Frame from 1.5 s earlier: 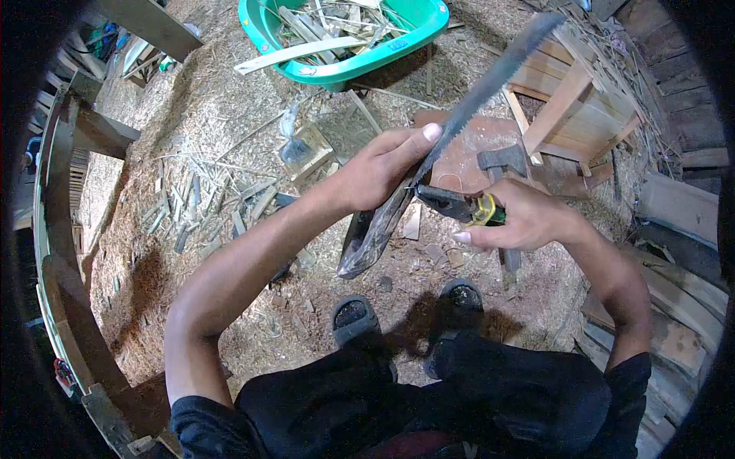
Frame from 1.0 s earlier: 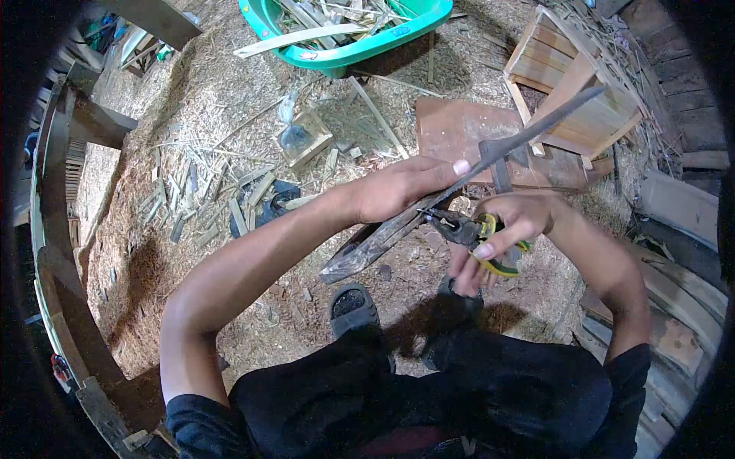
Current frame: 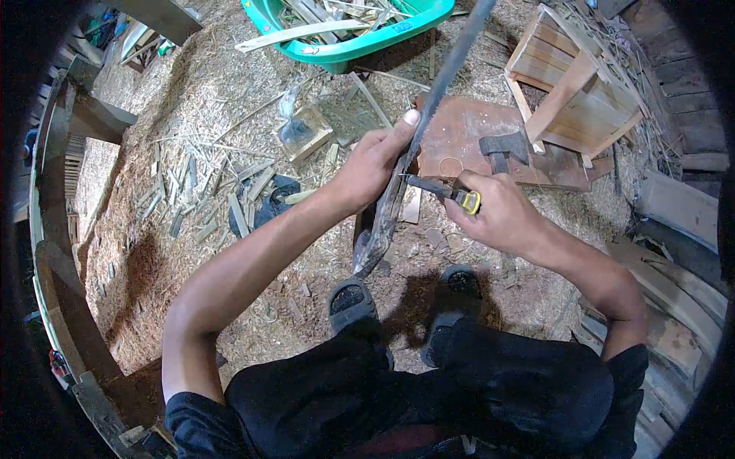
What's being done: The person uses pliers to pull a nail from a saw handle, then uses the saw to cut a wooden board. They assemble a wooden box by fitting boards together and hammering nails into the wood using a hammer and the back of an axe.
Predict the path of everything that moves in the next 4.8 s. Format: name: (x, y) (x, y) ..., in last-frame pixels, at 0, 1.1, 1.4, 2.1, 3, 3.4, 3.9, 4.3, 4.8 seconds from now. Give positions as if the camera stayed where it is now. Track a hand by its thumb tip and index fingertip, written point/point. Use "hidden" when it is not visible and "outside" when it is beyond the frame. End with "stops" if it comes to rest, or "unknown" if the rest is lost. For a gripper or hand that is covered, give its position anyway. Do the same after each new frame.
hand saw with dark handle: (413, 143) (411, 131) (406, 139) (394, 119) (400, 113) (385, 122) (416, 141) (426, 147) (428, 137)
pliers with green and yellow handles: (463, 199) (460, 208) (463, 211) (464, 175) (479, 176) (479, 176) (468, 165) (476, 168) (476, 172)
left hand: (409, 113)/(410, 164) (411, 118)/(413, 164) (398, 97)/(406, 155) (373, 81)/(398, 92) (373, 81)/(400, 89) (369, 87)/(388, 114) (404, 94)/(419, 132) (416, 103)/(441, 133) (409, 101)/(437, 119)
right hand: (449, 205)/(462, 198) (445, 218)/(457, 210) (447, 218)/(456, 215) (421, 198)/(429, 180) (433, 196)/(447, 179) (440, 172)/(440, 163) (437, 171)/(429, 169) (442, 170)/(434, 171) (450, 173)/(447, 178)

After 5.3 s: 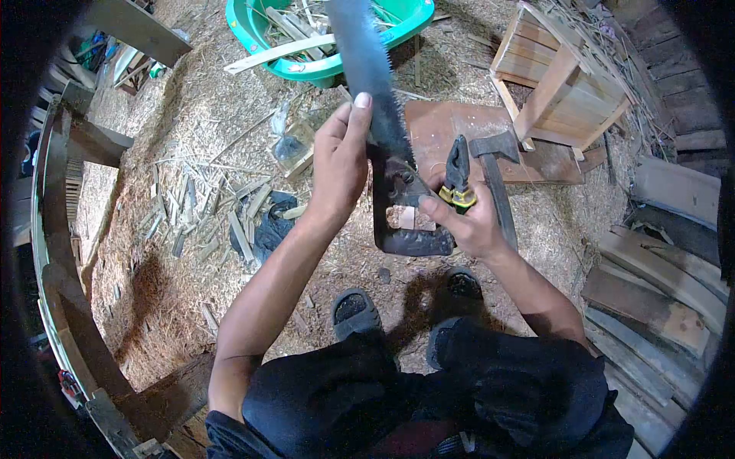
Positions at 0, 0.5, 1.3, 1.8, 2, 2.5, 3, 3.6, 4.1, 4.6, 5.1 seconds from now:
hand saw with dark handle: (388, 135) (380, 158) (373, 149) (377, 141) (376, 140) (375, 147) (371, 137) (363, 145) (384, 156) (396, 160) (387, 153)
pliers with green and yellow handles: (457, 192) (463, 210) (482, 212) (491, 211) (481, 214) (468, 195) (444, 194) (446, 192) (441, 166) stops
left hand: (358, 95)/(386, 109) (351, 109)/(379, 131) (337, 97)/(363, 111) (344, 97)/(370, 108) (342, 97)/(370, 104) (356, 130)/(379, 164) (343, 130)/(368, 161) (335, 135)/(366, 147) (367, 136)/(401, 160) (380, 140)/(414, 164) (373, 140)/(399, 159)
right hand: (425, 205)/(429, 192) (424, 219)/(435, 215) (448, 230)/(446, 208) (452, 224)/(453, 211) (439, 226)/(443, 210) (444, 197)/(436, 189) (443, 204)/(443, 175) (441, 199)/(438, 190) (404, 206)/(423, 174) (415, 200)/(412, 162) (413, 193)/(420, 175)

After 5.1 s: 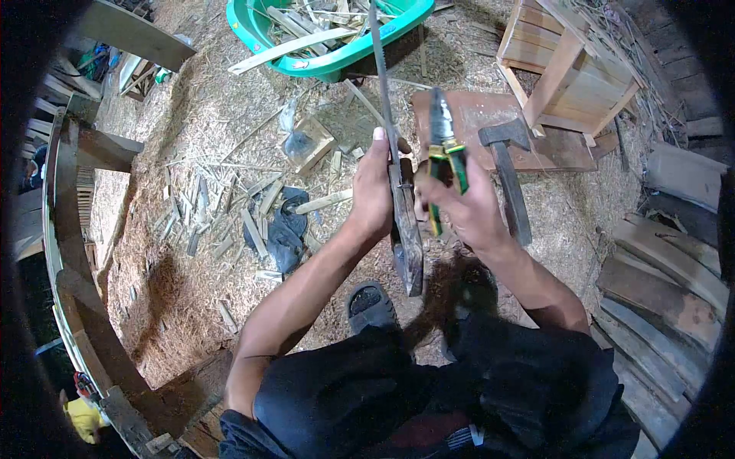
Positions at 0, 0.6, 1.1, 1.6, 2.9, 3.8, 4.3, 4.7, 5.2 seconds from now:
hand saw with dark handle: (393, 143) (370, 160) (349, 131) (354, 130) (388, 123) (371, 130) stops
pliers with green and yellow handles: (443, 151) (443, 208) (484, 171) (424, 201) (450, 152) stops
left hand: (378, 131)/(406, 150) (370, 126)/(388, 138) (315, 118)/(352, 121) (308, 119)/(347, 112) (366, 116)/(394, 137) (342, 95)/(366, 105) (338, 98)/(361, 107) (348, 100)/(374, 111) (338, 101)/(369, 112)
right hand: (419, 183)/(426, 164) (433, 226)/(438, 217) (447, 199)/(441, 194) (423, 231)/(430, 220) (413, 177)/(416, 151) (416, 193)/(415, 168) stops

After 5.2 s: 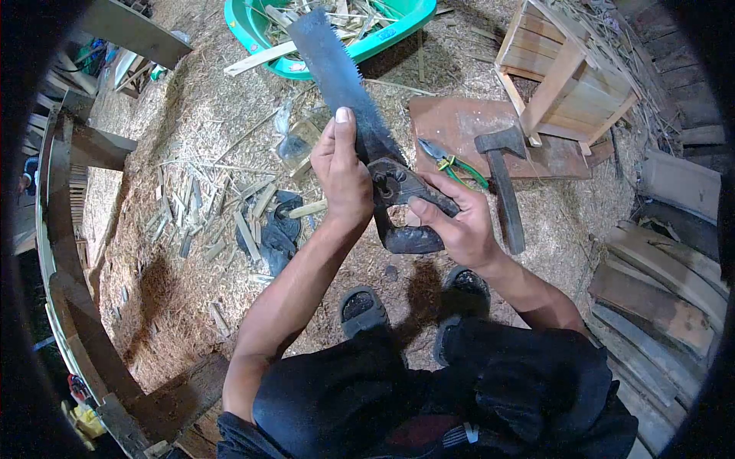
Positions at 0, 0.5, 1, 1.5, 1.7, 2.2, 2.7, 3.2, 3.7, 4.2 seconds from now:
hand saw with dark handle: (370, 138) (367, 97) (215, 41) hidden hidden hidden hidden hidden (38, 301) hidden
left hand: (337, 109)/(369, 122) (354, 106)/(372, 111) (205, 47)/(227, 59) unknown
right hand: (414, 203)/(409, 179) (411, 161)/(435, 113) (303, 67)/(313, 43) unknown

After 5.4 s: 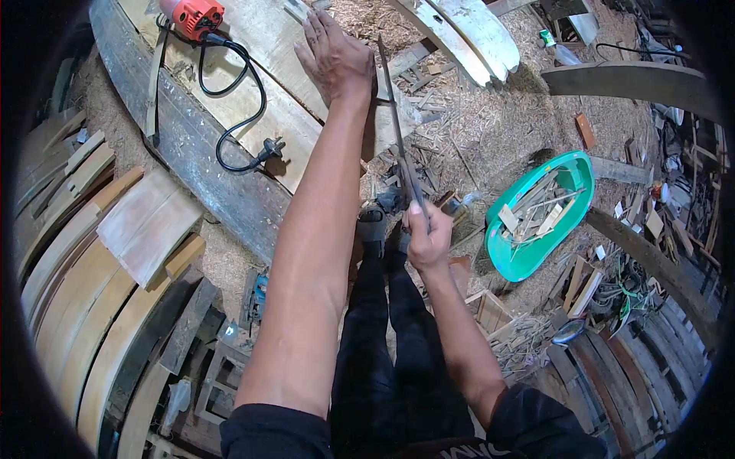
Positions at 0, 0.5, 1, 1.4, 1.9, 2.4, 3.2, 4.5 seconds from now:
hand saw with dark handle: (400, 140) (402, 144) (398, 131) (405, 154) (400, 121) (406, 146) (401, 118) (406, 139)
right hand: (412, 206)/(414, 228) (417, 209)/(414, 233) (414, 193)/(411, 216) (417, 217)/(415, 235) (416, 181)/(414, 203) (422, 207)/(419, 229) (421, 175)/(417, 198) (426, 199)/(423, 223)

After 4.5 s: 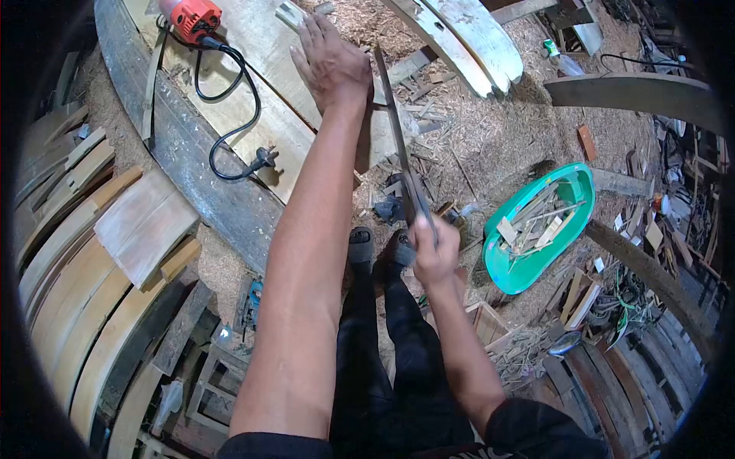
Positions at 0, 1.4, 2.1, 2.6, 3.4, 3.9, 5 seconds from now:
hand saw with dark handle: (402, 151) (396, 131) (397, 137) (408, 164) (397, 130) stops
left hand: (344, 37)/(318, 12) (342, 38)/(317, 14) (341, 37)/(317, 13) (343, 37)/(319, 15) (343, 39)/(319, 14) (329, 26)/(285, 10) unknown
right hand: (421, 215)/(417, 239) (412, 198)/(412, 221) (415, 203)/(412, 227) (424, 230)/(421, 253) (416, 188)/(412, 216) (418, 186)/(412, 215) (419, 189)/(417, 218)

